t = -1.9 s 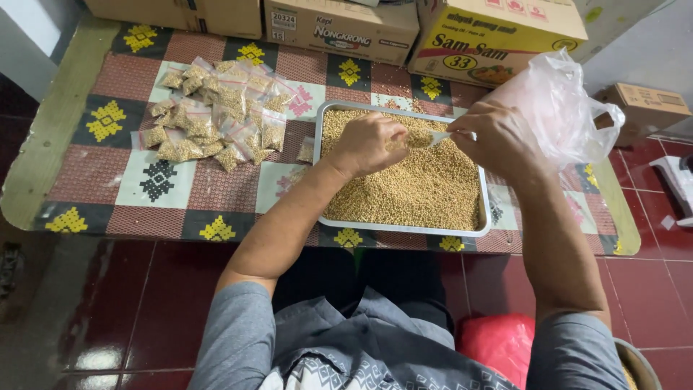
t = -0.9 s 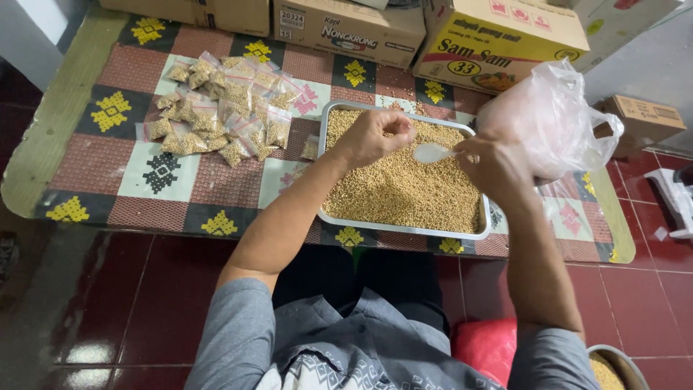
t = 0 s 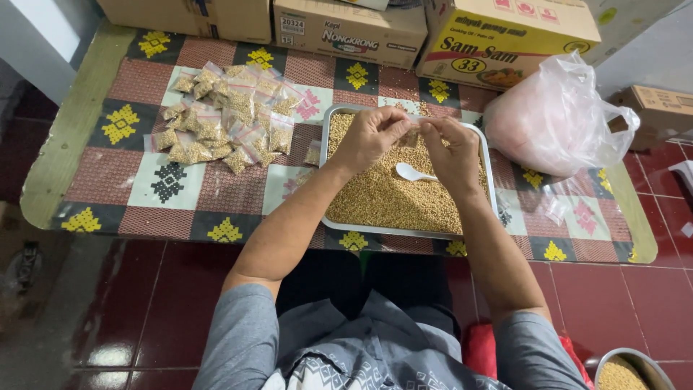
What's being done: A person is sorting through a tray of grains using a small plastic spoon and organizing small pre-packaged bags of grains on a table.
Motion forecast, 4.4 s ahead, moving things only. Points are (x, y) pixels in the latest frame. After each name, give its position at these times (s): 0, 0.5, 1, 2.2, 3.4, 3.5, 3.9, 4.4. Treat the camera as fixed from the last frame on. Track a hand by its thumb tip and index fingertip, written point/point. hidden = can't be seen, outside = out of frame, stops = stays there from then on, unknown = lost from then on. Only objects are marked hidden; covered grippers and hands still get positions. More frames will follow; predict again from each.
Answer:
small clear zip bag: (413, 130) (412, 135) (412, 139) (277, 115) (297, 122) stops
small clear zip bag: hidden hidden hidden hidden (440, 123) (398, 141) (381, 139) (389, 145)
left hand: (410, 129)/(411, 131) (411, 132)/(415, 134) (411, 137)/(416, 139) (266, 102)/(272, 116) (396, 118)/(390, 120) (399, 134)/(388, 134) (379, 115)/(377, 124) (398, 136)/(395, 138)
right hand: (422, 125)/(416, 124) (413, 130)/(410, 131) (408, 135)/(407, 136) (595, 116)/(591, 113) (455, 124)/(452, 119) (411, 141)/(409, 133) (400, 140)/(397, 134) (402, 150)/(396, 149)

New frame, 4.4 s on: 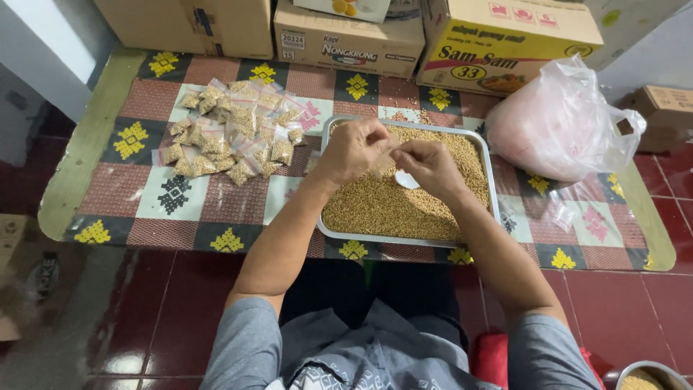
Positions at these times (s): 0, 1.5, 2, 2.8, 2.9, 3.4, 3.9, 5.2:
white plastic spoon: (413, 182) (413, 182) (423, 185) (503, 157) (511, 161) (458, 163) (428, 148) (445, 141)
small clear zip bag: (384, 155) (394, 145) (387, 144) (392, 157) (392, 160) (393, 166) (399, 158) (389, 157)
left hand: (392, 145)/(390, 148) (405, 159)/(391, 136) (398, 152)/(391, 133) (403, 167)/(401, 148) (404, 168)/(401, 150) (404, 174)/(397, 162) (407, 170)/(395, 162) (407, 161)/(401, 160)
right hand: (397, 159)/(391, 158) (409, 151)/(400, 146) (430, 190)/(430, 186) (512, 153)/(509, 155) (519, 156)/(519, 164) (466, 167)/(462, 158) (439, 151)/(439, 149) (459, 148)/(458, 145)

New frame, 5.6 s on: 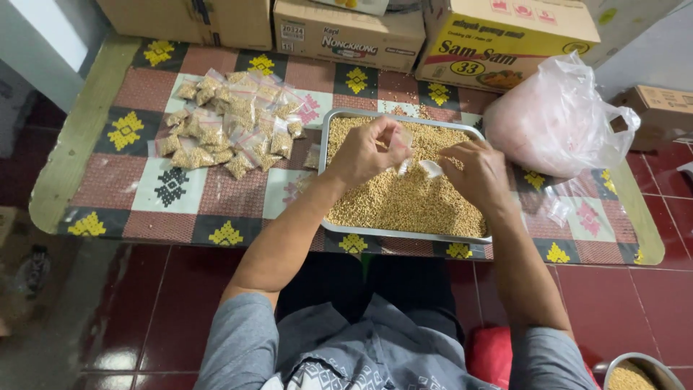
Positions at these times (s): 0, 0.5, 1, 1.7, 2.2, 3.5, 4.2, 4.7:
white plastic spoon: (437, 171) (474, 176) (474, 176) (474, 176) (474, 176) (474, 176) (474, 176) (443, 171)
small clear zip bag: (398, 142) (399, 157) (398, 160) (333, 124) (281, 138) stops
small clear zip bag: hidden hidden hidden (377, 155) (382, 151) (388, 154) stops
left hand: (410, 153)/(405, 143) (400, 143)/(402, 145) (405, 150)/(407, 153) (337, 123)/(336, 129) (374, 137)/(377, 128) (387, 142)/(388, 154) (402, 167)/(394, 150) (400, 165)/(398, 149)
right hand: (440, 164)/(438, 156) (413, 141)/(406, 139) (399, 147)/(399, 144) (406, 153)/(401, 146) (392, 156)/(387, 152) (403, 157)/(396, 155) (407, 150)/(392, 147) (452, 175)/(454, 167)

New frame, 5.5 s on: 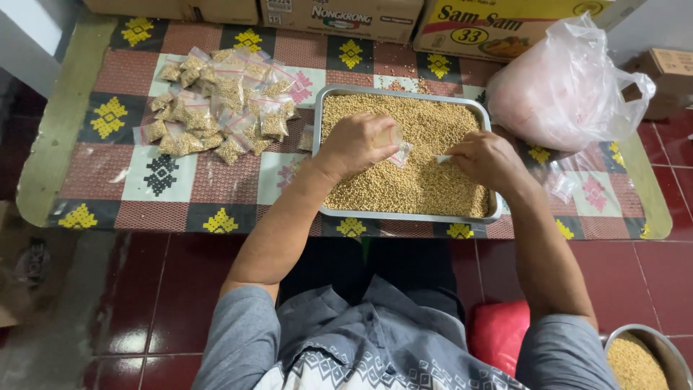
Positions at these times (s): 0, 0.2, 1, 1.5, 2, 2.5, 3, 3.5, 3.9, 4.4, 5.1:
white plastic spoon: (446, 158) (455, 144) (423, 129) (419, 130) (447, 146) (467, 164) stops
small clear zip bag: (387, 136) (387, 139) (391, 138) (391, 139) (386, 126) (387, 120) (390, 131) (391, 132) (387, 136) (279, 106) (272, 121)
small clear zip bag: (400, 155) (400, 155) (400, 155) (400, 155) (400, 155) (400, 155) (400, 155) (400, 155) (400, 155) (398, 145) (413, 131)
left hand: (396, 153)/(394, 132) (397, 155)/(396, 136) (402, 155)/(394, 140) (404, 153)/(392, 141) (398, 140)/(399, 125) (403, 134)/(391, 114) (389, 123)/(390, 126) (390, 124)/(391, 125) (391, 130)/(393, 132) (297, 89)/(293, 76) (410, 136)/(407, 142)
right hand: (454, 160)/(449, 153) (463, 150)/(458, 140) (448, 129)/(444, 126) (448, 127)/(444, 123) (468, 147)/(464, 144) (397, 133)/(402, 124) (391, 128)/(389, 127) (399, 130)/(398, 131) (393, 132)/(391, 133) (402, 150)/(397, 154) (421, 124)/(414, 122)

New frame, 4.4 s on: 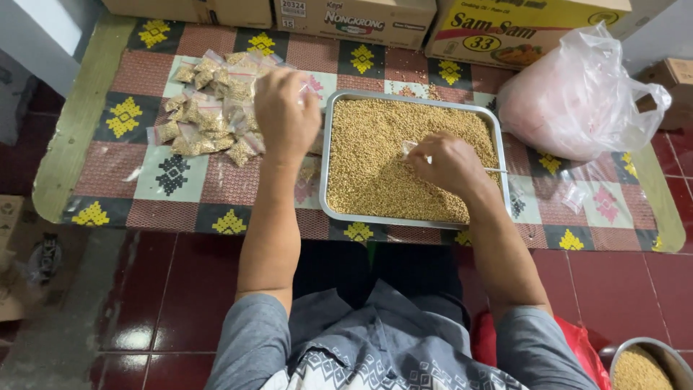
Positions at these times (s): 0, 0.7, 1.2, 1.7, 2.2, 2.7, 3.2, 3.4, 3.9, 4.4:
white plastic spoon: (492, 170) (492, 170) (492, 170) (492, 170) (492, 170) (461, 163) (449, 159) (442, 156) (437, 144) (431, 138)
small clear zip bag: (295, 108) (287, 125) stops
small clear zip bag: (412, 151) (426, 137) (420, 138) (418, 136) (413, 133) (399, 135) (398, 142) (399, 144) stops
left hand: (313, 92)/(310, 79) (424, 141)/(421, 148) (414, 132)/(408, 156) (415, 136)/(416, 146) (424, 142)/(413, 128) (413, 144)/(411, 127) (411, 149)/(408, 138) (411, 152)/(406, 141) stops
right hand: (415, 155)/(410, 159) (436, 130)/(429, 127) (425, 145)/(419, 137) (433, 131)/(422, 131) (435, 135)/(411, 134) (466, 171)/(464, 163) (452, 164)/(451, 161) (450, 160)/(445, 153) (456, 144)/(452, 140) (463, 137)/(465, 137)

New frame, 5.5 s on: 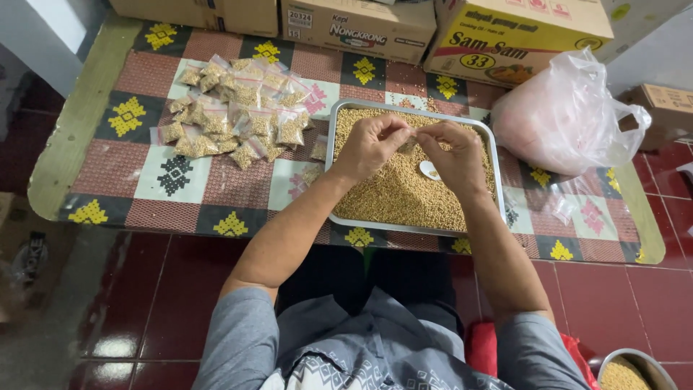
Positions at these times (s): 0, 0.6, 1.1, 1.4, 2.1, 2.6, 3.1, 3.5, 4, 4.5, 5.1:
small clear zip bag: (408, 143) (408, 147) (407, 147) (407, 150) (256, 119) (255, 127) stops
small clear zip bag: hidden hidden hidden hidden hidden hidden (581, 106) (420, 123) (417, 134) (415, 138) (415, 130)
left hand: (412, 137)/(414, 140) (415, 141)/(415, 144) (413, 138)/(415, 144) (413, 141)/(414, 146) (277, 105)/(284, 115) (280, 100)/(270, 94) (388, 95)/(386, 100) (425, 136)/(412, 141) (410, 130)/(410, 149) (414, 144)/(412, 149) (397, 128)/(400, 137)
right hand: (416, 137)/(414, 131) (411, 139)/(409, 144) (411, 140)/(407, 144) (411, 142)/(408, 145) (605, 113)/(592, 111) (596, 131)/(581, 133) (566, 86)/(564, 87) (432, 115)/(428, 117) (430, 130)/(423, 125) (424, 134)/(419, 134) (429, 134)/(424, 136)

